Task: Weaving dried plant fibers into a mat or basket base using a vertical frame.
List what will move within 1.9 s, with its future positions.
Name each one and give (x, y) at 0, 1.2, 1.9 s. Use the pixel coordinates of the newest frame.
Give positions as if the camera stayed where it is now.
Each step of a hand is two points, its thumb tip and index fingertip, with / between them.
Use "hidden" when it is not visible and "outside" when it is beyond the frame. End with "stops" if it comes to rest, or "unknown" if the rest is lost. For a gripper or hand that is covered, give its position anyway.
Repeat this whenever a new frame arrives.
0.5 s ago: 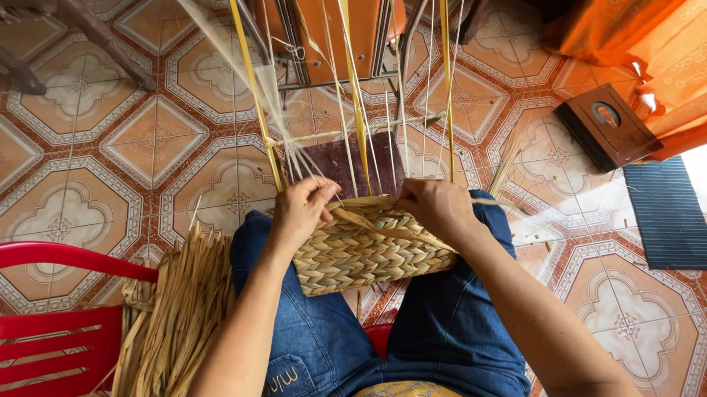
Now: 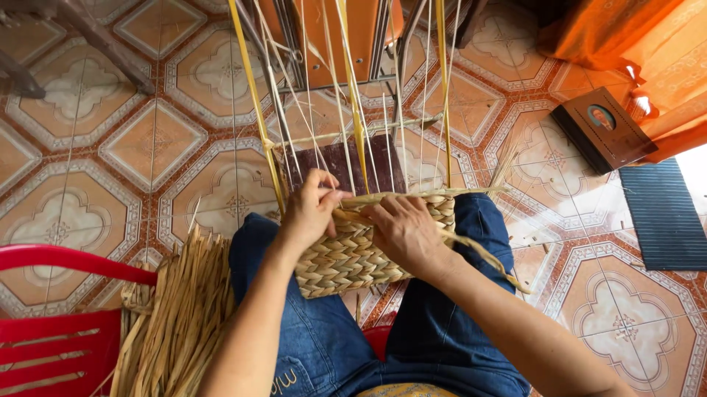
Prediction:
long dried fiber strand: (444, 235) (406, 263) (426, 283)
left hand: (338, 188)/(333, 186) (353, 203)/(356, 204) (338, 196)/(334, 190)
right hand: (375, 226)/(371, 212) (396, 200)/(383, 198) (381, 212)/(385, 201)

